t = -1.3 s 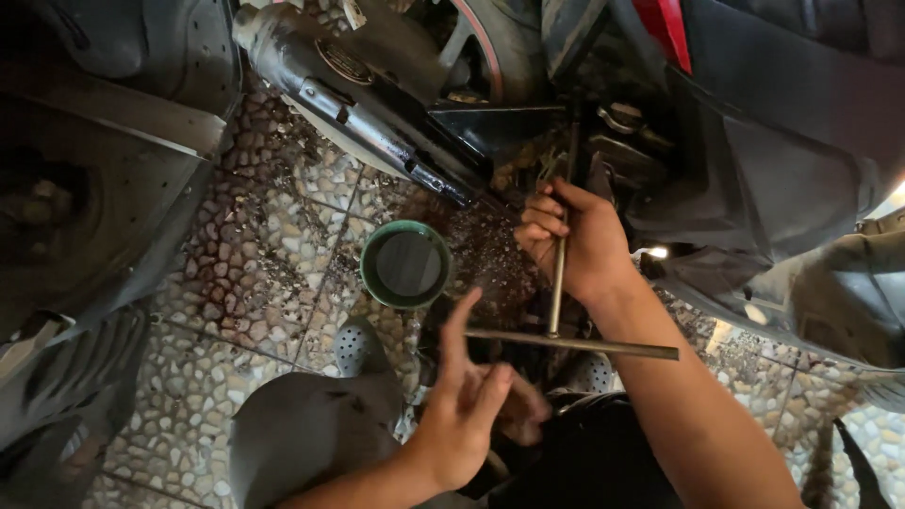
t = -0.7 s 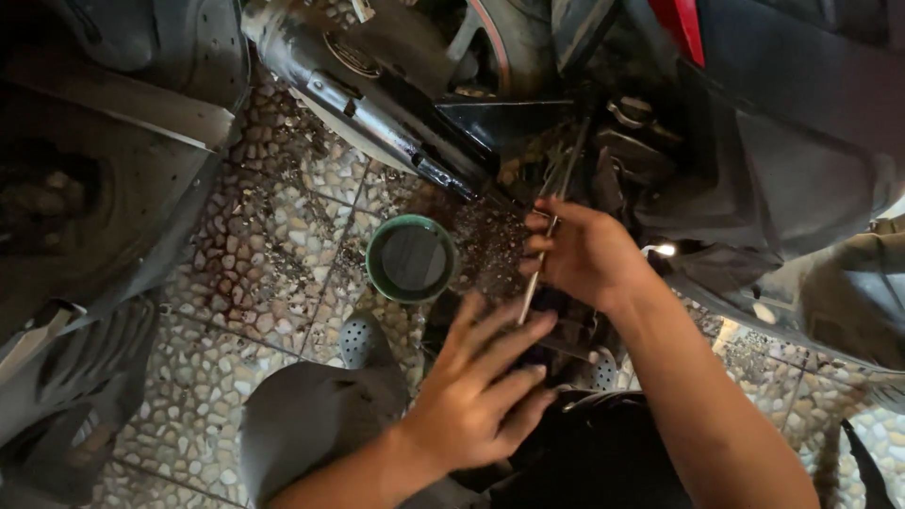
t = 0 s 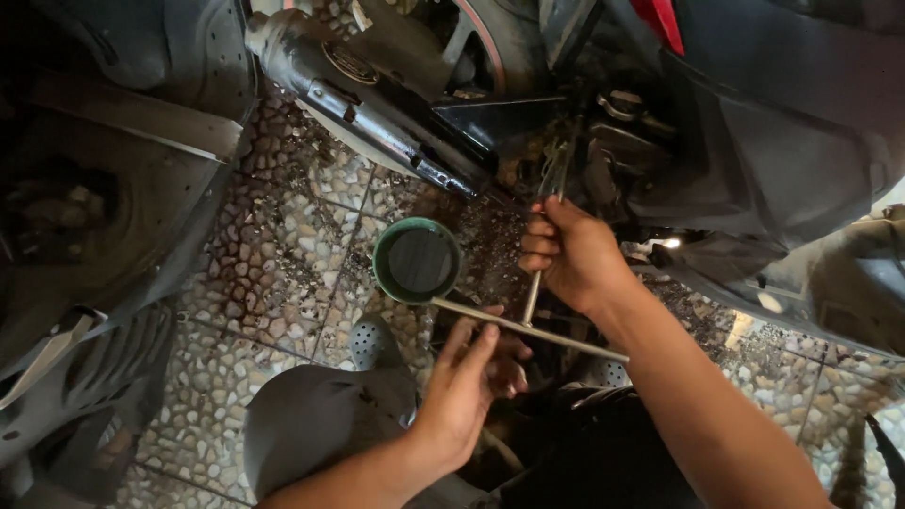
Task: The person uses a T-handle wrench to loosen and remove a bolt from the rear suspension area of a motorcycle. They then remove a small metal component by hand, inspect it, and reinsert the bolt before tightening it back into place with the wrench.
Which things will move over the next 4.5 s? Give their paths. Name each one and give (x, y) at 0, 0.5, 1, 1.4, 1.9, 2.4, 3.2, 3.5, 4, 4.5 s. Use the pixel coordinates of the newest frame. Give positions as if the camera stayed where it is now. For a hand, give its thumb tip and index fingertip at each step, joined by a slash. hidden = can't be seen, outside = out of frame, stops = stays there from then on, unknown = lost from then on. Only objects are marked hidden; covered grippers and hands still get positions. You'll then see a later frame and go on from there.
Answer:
metal T-handle wrench: (539, 266) (538, 266) (540, 256) (540, 248) (529, 252) (521, 243) (530, 259) (530, 247) (544, 255) (535, 251)
left hand: (489, 329)/(504, 318) (480, 320)/(510, 320) (474, 321)/(512, 290) (569, 415)/(564, 359) (473, 317)/(464, 275) (500, 321)/(459, 267) (527, 352)/(544, 335) (489, 332)/(472, 298) (526, 378)/(505, 348) (556, 399)/(550, 364)
right hand: (550, 198)/(543, 212) (542, 198)/(533, 211) (553, 182)/(544, 194) (555, 175)/(539, 184) (554, 175)/(538, 187) (549, 166)/(526, 180) (532, 170)/(527, 179) (538, 167)/(534, 176) (557, 160)/(544, 175) (550, 149)/(538, 167)

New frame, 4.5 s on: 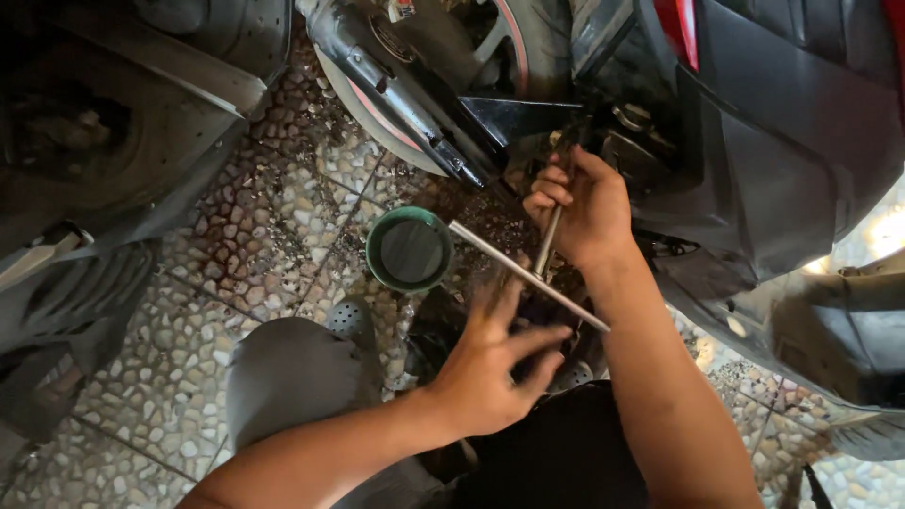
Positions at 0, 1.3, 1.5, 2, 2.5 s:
left hand: (555, 358)/(561, 314) (488, 282)/(479, 246) (531, 313)/(520, 238) (522, 307)/(498, 301) (550, 324)/(549, 274)

